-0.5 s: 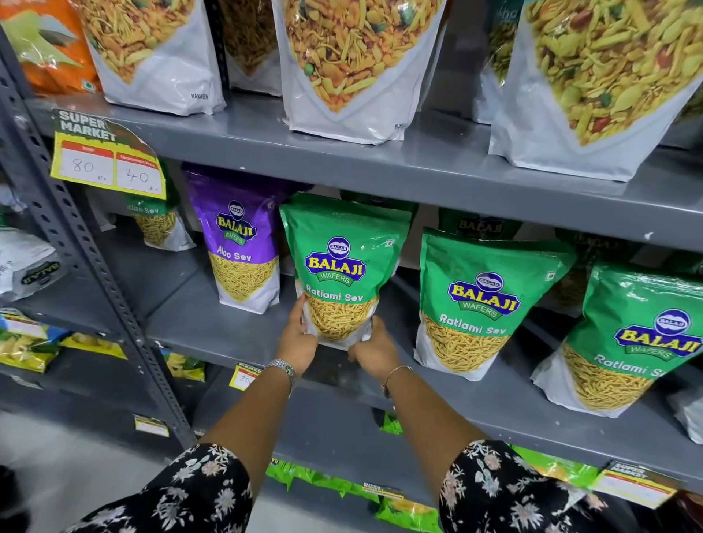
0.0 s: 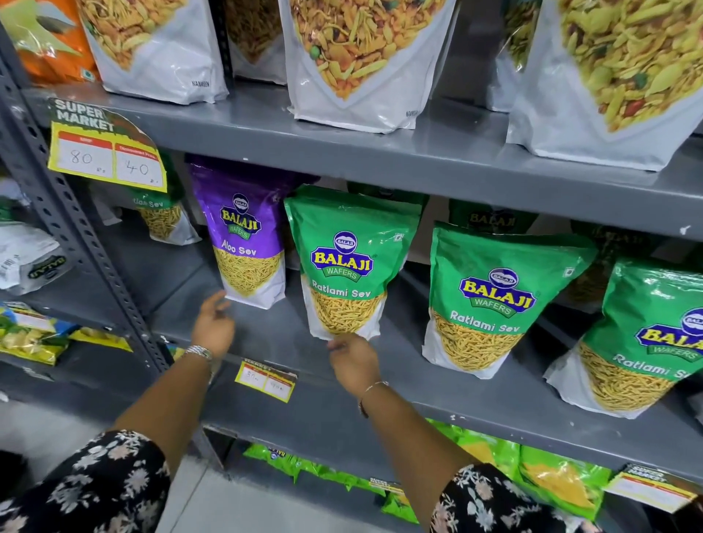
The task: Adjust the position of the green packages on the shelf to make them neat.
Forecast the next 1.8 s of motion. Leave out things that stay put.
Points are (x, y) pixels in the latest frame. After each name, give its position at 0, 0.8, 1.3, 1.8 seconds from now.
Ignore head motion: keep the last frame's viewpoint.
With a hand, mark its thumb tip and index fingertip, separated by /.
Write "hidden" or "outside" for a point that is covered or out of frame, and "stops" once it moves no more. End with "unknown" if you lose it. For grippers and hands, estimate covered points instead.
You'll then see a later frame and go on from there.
purple Balaji Aloo Sev packet: (243, 233) (242, 230) (227, 235) (226, 240)
left hand: (224, 324)/(234, 293) (206, 289)/(210, 257) (207, 291)/(201, 262) (205, 302)/(194, 271)
right hand: (338, 355)/(326, 344) (244, 316)/(285, 270) (232, 332)/(272, 278) (241, 337)/(265, 299)

